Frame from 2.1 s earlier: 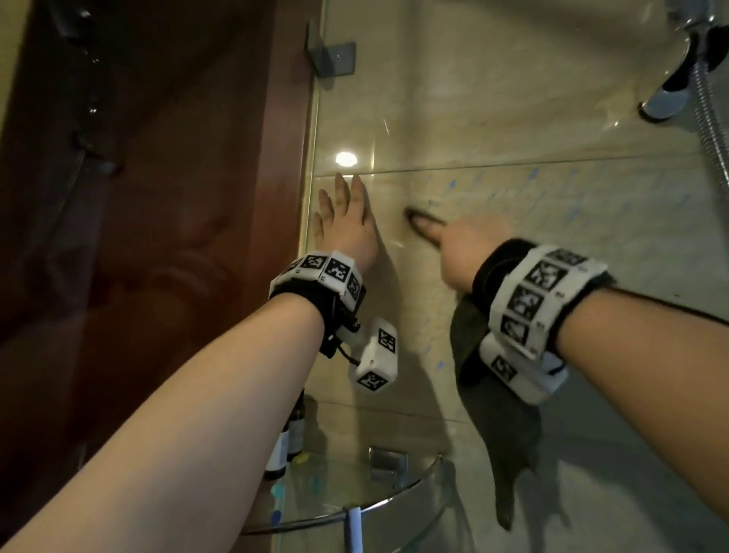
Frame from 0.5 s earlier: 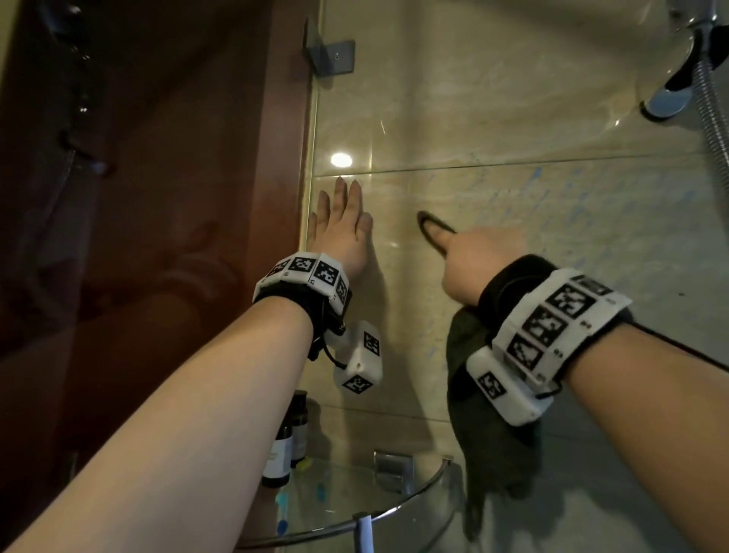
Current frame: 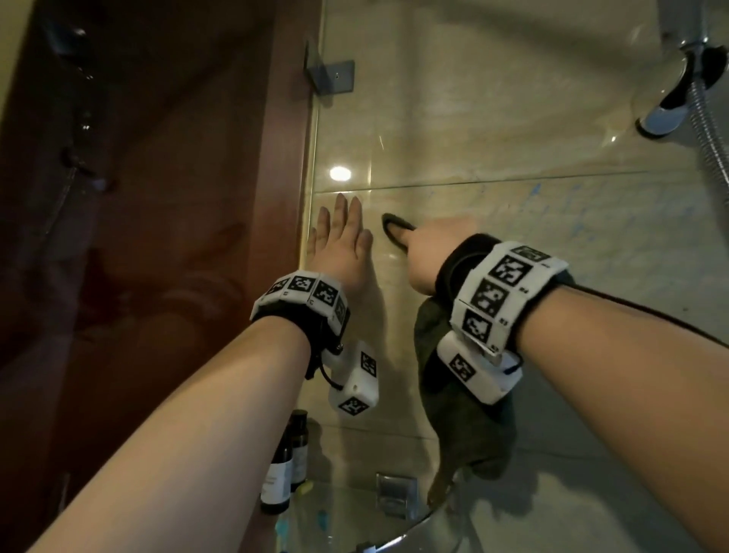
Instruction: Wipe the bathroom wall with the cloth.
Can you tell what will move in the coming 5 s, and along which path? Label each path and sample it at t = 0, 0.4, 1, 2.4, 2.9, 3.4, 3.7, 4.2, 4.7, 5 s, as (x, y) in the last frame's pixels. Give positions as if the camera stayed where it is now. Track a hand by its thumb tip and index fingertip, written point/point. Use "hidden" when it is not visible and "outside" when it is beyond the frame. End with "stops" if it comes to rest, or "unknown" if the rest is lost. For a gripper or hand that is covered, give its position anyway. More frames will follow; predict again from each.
dark green cloth: (453, 399) (464, 399) (497, 366) (517, 452) (510, 488) (516, 501) (481, 490) (499, 513) (608, 525) (579, 540)
left hand: (365, 231)/(355, 197) (363, 231)/(353, 197) (364, 230)/(353, 196) (369, 242)/(362, 212) (444, 256)/(472, 265) (451, 275)/(463, 290) (455, 286)/(468, 296) (453, 293)/(468, 305) (429, 317)/(426, 316) (380, 282)/(365, 262)
right hand: (422, 251)/(396, 224) (426, 239)/(408, 194) (473, 218)/(448, 156) (490, 263)/(487, 197) (488, 260)/(492, 308) (507, 300)/(468, 327) (519, 337)/(485, 357) (560, 298)/(498, 309) (637, 391)/(565, 316) (507, 421)/(515, 354)

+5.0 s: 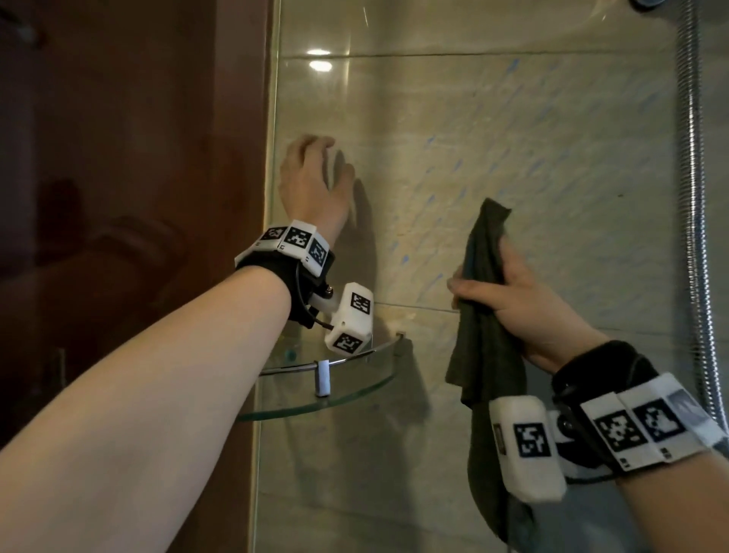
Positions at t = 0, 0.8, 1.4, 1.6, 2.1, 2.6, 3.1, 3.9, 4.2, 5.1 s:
dark green cloth: (487, 365) (435, 342) (439, 324) (430, 333) (420, 377) (417, 379) (417, 380) (442, 374) (435, 393) (441, 378)
left hand: (347, 161)/(334, 141) (342, 194)/(319, 151) (340, 196)/(321, 152) (341, 196)/(320, 152) (351, 205)/(318, 154) (355, 209)/(320, 154) (355, 210)/(320, 155) (375, 229)/(332, 157) stops
right hand: (447, 281)/(464, 231) (414, 250)/(401, 191) (413, 236)/(391, 190) (401, 249)/(382, 205) (391, 287)/(367, 248) (387, 285)/(364, 249) (398, 285)/(370, 251) (415, 282)/(391, 243) (400, 316)/(374, 282) (421, 281)/(407, 226)

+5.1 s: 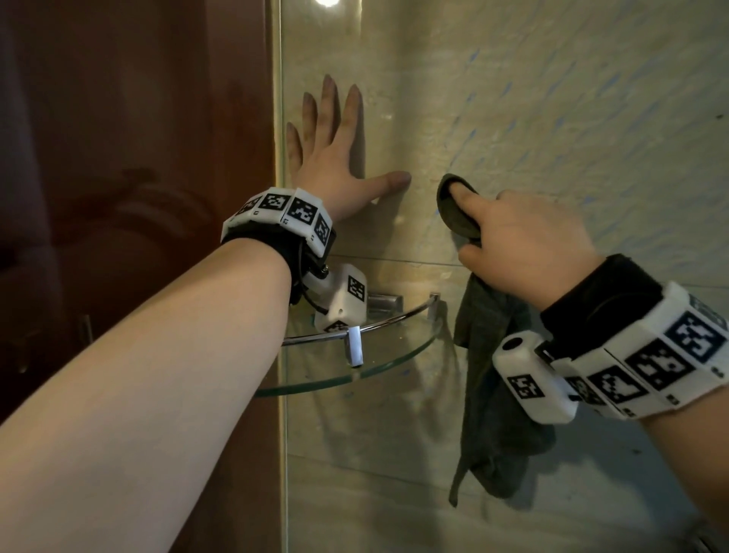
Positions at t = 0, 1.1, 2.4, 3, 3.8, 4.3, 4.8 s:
dark green cloth: (484, 342) (460, 373) (447, 381) (467, 396) (483, 400) (472, 389) (475, 378)
left hand: (407, 176)/(352, 86) (406, 176)/(351, 87) (405, 175)/(351, 89) (413, 191)/(350, 88) (407, 232)/(366, 102) stops
right hand: (460, 233)/(443, 169) (449, 263)/(422, 224) (434, 272)/(381, 252) (448, 295)/(412, 256) (472, 300)/(453, 245) (470, 286)/(453, 233) (485, 282)/(480, 217)

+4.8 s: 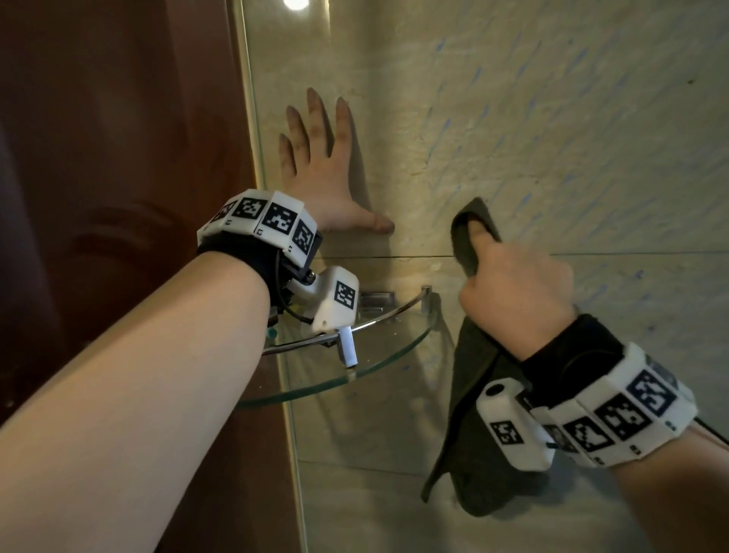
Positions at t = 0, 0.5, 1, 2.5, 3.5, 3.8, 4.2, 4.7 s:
dark green cloth: (474, 367) (470, 371) (467, 369) (434, 331) (455, 327) (506, 332) (519, 375) (484, 371)
left hand: (393, 226)/(337, 101) (392, 227)/(337, 101) (393, 227)/(338, 101) (396, 156)/(423, 154) (406, 188)/(417, 193) (407, 179)/(409, 182) (386, 163)/(348, 77) (380, 195)/(343, 89)
right hand: (474, 270)/(463, 206) (459, 277)/(437, 232) (462, 274)/(442, 233) (439, 168)/(411, 189) (496, 171)/(441, 171) (526, 195)/(519, 147) (475, 280)/(466, 205) (450, 283)/(432, 211)

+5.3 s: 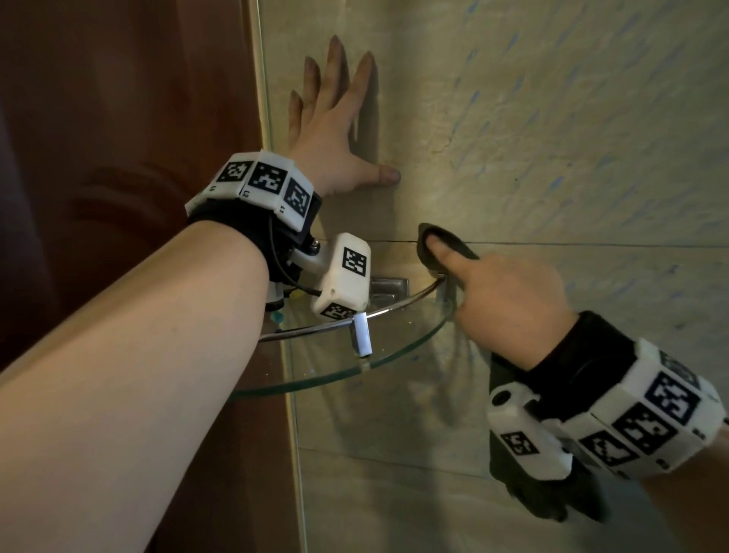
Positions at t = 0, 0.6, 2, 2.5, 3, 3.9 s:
dark green cloth: (506, 374) (527, 337) (540, 353) (507, 382) (523, 388) (566, 399)
left hand: (397, 172)/(363, 56) (396, 172)/(363, 55) (394, 171)/(361, 54) (396, 173)/(361, 56) (397, 176)/(365, 57) (468, 245)/(425, 133)
right hand: (454, 280)/(424, 219) (500, 250)/(482, 160) (517, 266)/(506, 180) (480, 293)/(475, 211) (496, 300)/(488, 221) (527, 301)/(513, 213)

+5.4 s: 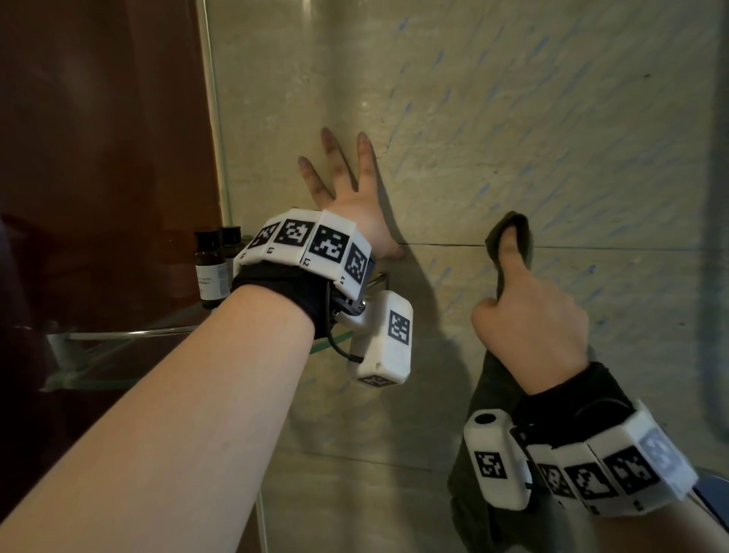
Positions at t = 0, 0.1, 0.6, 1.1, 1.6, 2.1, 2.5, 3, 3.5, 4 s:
dark green cloth: (497, 390) (485, 391) (500, 391) (498, 384) (494, 365) (500, 344) (490, 346) (496, 325) (521, 332) (515, 343)
right hand: (488, 303)/(505, 218) (473, 306)/(488, 222) (484, 301)/(484, 228) (471, 295)/(462, 220) (470, 278)/(452, 203) (484, 258)/(480, 175) (479, 259)/(477, 174) (484, 240)/(499, 151) (504, 247)/(512, 163) (494, 261)/(486, 182)

